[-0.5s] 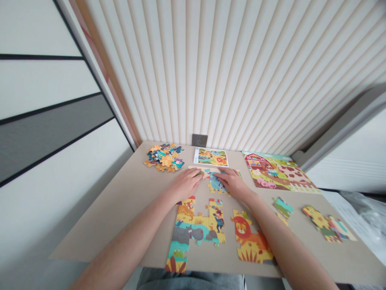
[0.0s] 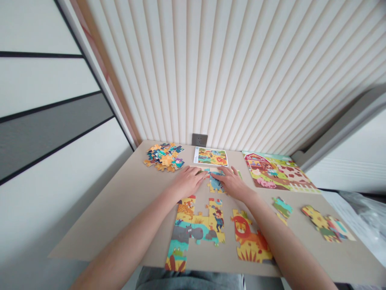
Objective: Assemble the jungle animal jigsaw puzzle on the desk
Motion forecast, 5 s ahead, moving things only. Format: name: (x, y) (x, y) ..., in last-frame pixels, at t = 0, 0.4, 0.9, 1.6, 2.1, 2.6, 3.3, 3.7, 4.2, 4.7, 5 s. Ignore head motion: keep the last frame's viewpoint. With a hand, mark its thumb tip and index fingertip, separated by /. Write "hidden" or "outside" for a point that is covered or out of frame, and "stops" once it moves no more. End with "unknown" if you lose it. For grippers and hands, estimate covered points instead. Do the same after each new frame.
left hand: (202, 179)/(209, 174) (204, 179)/(209, 174) (203, 179)/(206, 174) (210, 186)/(215, 182) (206, 183)/(212, 178) (199, 179)/(206, 176) (201, 175)/(205, 170) (201, 177)/(204, 169) (202, 177)/(205, 171) stops
right hand: (223, 181)/(211, 174) (221, 178)/(214, 174) (223, 181)/(214, 176) (226, 183)/(218, 179) (224, 185)/(218, 178) unknown

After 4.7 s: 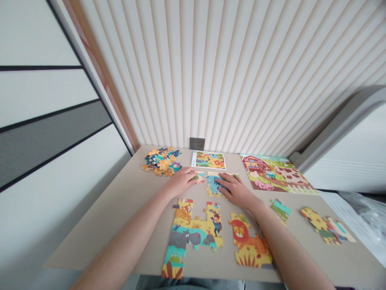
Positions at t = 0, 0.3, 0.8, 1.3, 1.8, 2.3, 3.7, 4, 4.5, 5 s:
blue elephant puzzle section: (219, 184) (222, 185) (224, 186) stops
sky and clouds puzzle piece: (340, 229) (340, 229) (340, 229) (340, 229) (340, 229) (340, 229) (340, 229) (338, 227) (339, 230) (300, 215)
left hand: (198, 181)/(201, 175) (197, 181)/(200, 175) (196, 181)/(200, 177) (196, 184)/(201, 179) (178, 244)/(190, 234) (171, 243)/(182, 226) (166, 240)/(175, 218) stops
right hand: (221, 189)/(215, 180) (223, 190)/(217, 181) (226, 192)/(220, 183) (259, 246)/(246, 229) (251, 277)/(242, 255) (251, 277)/(242, 255) (296, 241)/(294, 222) (330, 230)/(335, 225) (331, 228)/(344, 221) (297, 221)/(304, 199)

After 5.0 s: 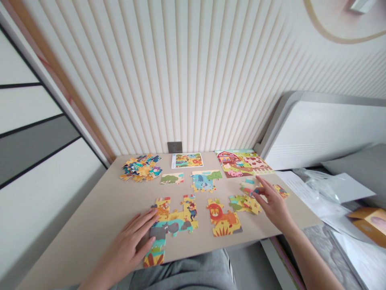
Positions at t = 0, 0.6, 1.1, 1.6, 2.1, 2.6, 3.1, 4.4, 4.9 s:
sky and clouds puzzle piece: (256, 188) (207, 180) (185, 175) stops
left hand: (152, 238)/(159, 216) (152, 234)/(159, 214) (178, 183)/(183, 178) (177, 183)/(182, 179) (176, 184)/(182, 179) (176, 184)/(182, 179) (176, 185)/(182, 180) stops
right hand: (255, 193)/(258, 176) (211, 187)/(208, 174) (190, 180)/(187, 171) (191, 180)/(187, 171) (190, 181)/(186, 179) (191, 181)/(184, 179) stops

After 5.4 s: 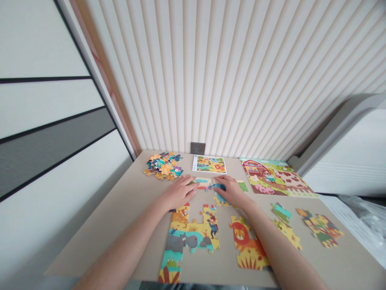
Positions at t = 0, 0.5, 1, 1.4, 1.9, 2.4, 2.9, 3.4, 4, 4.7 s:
green and turquoise puzzle piece: (281, 213) (281, 213) (281, 213) (281, 213) (281, 213) (283, 209) (286, 208) (220, 238) (204, 247) (189, 235)
left hand: (195, 191)/(201, 185) (197, 193)/(203, 185) (191, 188)/(196, 180) (186, 186)/(188, 178) (183, 186)/(185, 178) (184, 187)/(188, 178) (163, 214)/(171, 201) (195, 250)/(201, 219) (197, 256)/(202, 232) (181, 244)/(186, 221)
right hand: (215, 188)/(213, 178) (215, 188)/(213, 180) (217, 189)/(214, 180) (223, 192)/(220, 182) (223, 194)/(220, 181) (273, 208)/(270, 197) (284, 214)/(283, 196) (231, 248)/(228, 220) (215, 258)/(206, 235) (227, 250)/(219, 234)

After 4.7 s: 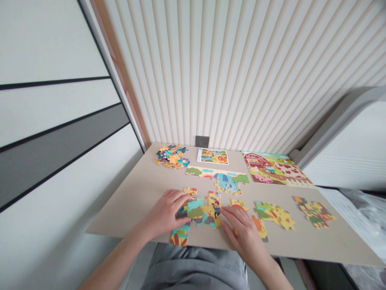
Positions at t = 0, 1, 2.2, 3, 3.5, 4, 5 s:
green and turquoise puzzle piece: (195, 209) (208, 232) (202, 233) (200, 230) (202, 225) stops
left hand: (188, 218)/(192, 200) (180, 228)/(189, 206) (179, 232)/(185, 212) (182, 237)/(185, 214) (184, 231)/(187, 210) (186, 172)/(191, 166) (190, 176)/(196, 171)
right hand: (227, 223)/(220, 211) (217, 237)/(216, 223) (210, 244)/(206, 237) (209, 241)/(204, 235) (211, 237)/(207, 228) (241, 180)/(235, 175) (236, 183)/(235, 177)

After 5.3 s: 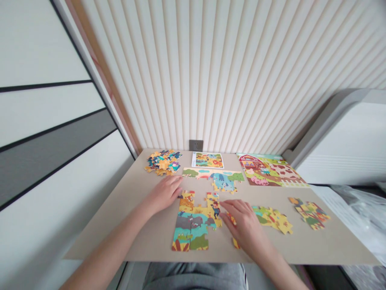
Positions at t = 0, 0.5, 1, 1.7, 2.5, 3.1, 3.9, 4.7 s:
left hand: (181, 190)/(185, 181) (171, 246)/(179, 226) (176, 244)/(182, 229) (177, 242)/(183, 227) (176, 242)/(183, 228) (176, 241)/(182, 227) stops
right hand: (224, 213)/(219, 204) (210, 252)/(202, 239) (209, 247)/(202, 242) (215, 247)/(205, 241) (213, 246)/(204, 240) (209, 246)/(202, 238) (285, 216)/(282, 209) (291, 218)/(289, 212)

